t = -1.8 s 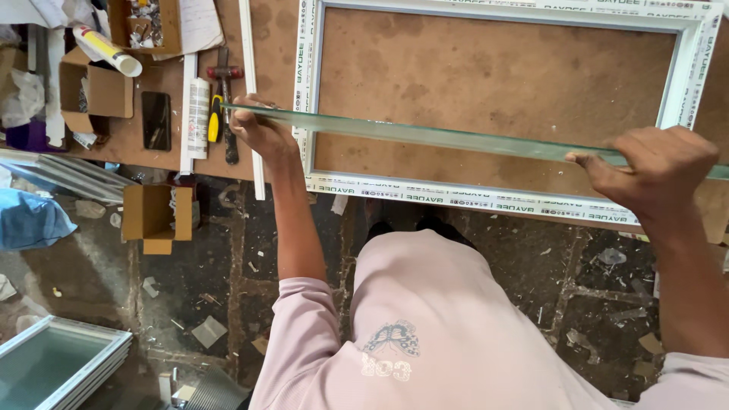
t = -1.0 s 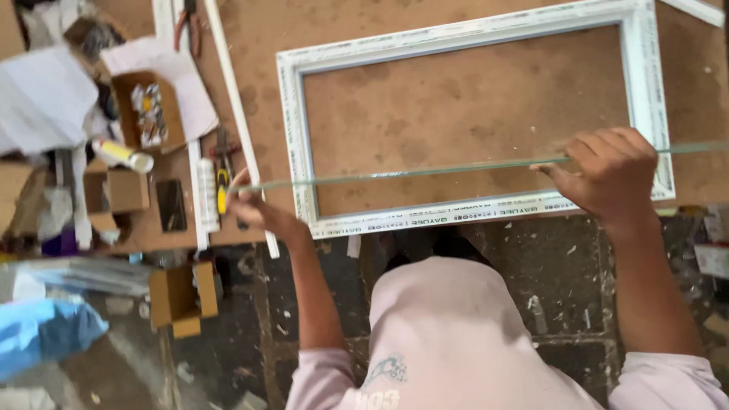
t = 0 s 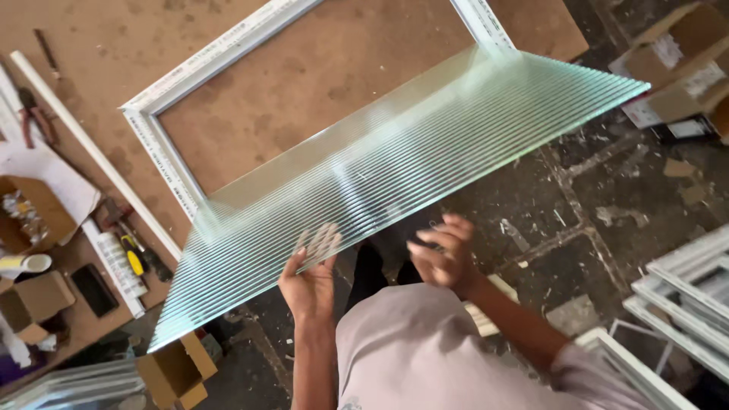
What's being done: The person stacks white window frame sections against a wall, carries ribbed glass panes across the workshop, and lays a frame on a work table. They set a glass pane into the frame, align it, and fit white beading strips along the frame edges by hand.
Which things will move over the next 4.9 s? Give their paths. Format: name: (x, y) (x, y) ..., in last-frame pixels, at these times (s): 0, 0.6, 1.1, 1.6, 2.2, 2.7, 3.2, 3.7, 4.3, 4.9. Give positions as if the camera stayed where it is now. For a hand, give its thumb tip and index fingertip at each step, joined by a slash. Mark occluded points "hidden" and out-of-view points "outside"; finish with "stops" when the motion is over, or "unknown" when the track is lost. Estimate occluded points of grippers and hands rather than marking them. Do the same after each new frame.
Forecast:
ribbed glass pane: (370, 182) (360, 187) (336, 140) (314, 95) (314, 71) (311, 63) (310, 65) (306, 81) (306, 95) (298, 102)
left hand: (304, 252)/(309, 230) (324, 263)/(326, 241) (307, 232)/(303, 204) (297, 186)/(288, 162) (286, 167)/(284, 150) (278, 145)/(278, 130) (281, 149)/(283, 131) (293, 169)/(291, 156) (299, 179)/(306, 173) (305, 178)/(313, 174)
right hand: (417, 248)/(417, 239) (393, 151)/(359, 146) (385, 104)/(348, 95) (358, 62)/(320, 56) (345, 46)/(306, 39) (346, 52)/(311, 54) (346, 53)/(311, 57) (335, 44)/(296, 47) (356, 165)/(340, 185) (460, 126)/(456, 129)

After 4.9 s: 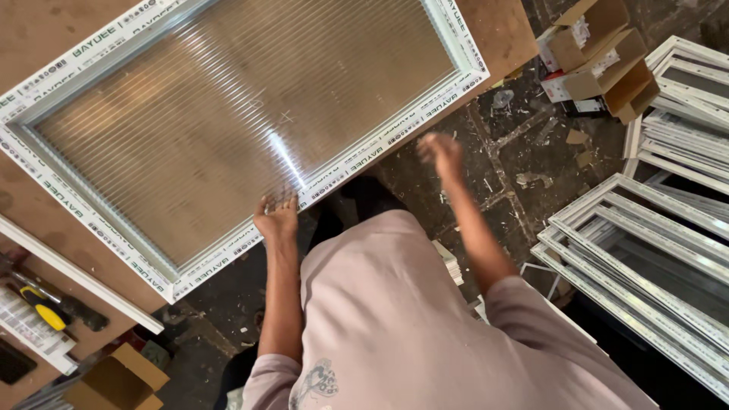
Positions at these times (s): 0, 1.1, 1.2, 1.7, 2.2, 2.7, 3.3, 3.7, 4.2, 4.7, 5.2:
ribbed glass pane: (245, 108) (263, 86) stops
left hand: (260, 191)/(268, 185) (231, 215)/(239, 210) (221, 223)/(227, 218) (319, 141)/(284, 137) (314, 148)/(279, 136) (316, 132)/(277, 123) (478, 29)/(439, 35) (458, 20)/(432, 20) (439, 31)/(414, 31) (484, 7)/(471, 16) outside
right hand: (428, 133)/(423, 134) (467, 75)/(462, 72) (472, 63)/(469, 59) (389, 63)/(389, 18) (367, 30)/outside (378, 48)/outside (531, 47)/(519, 54) outside outside outside outside

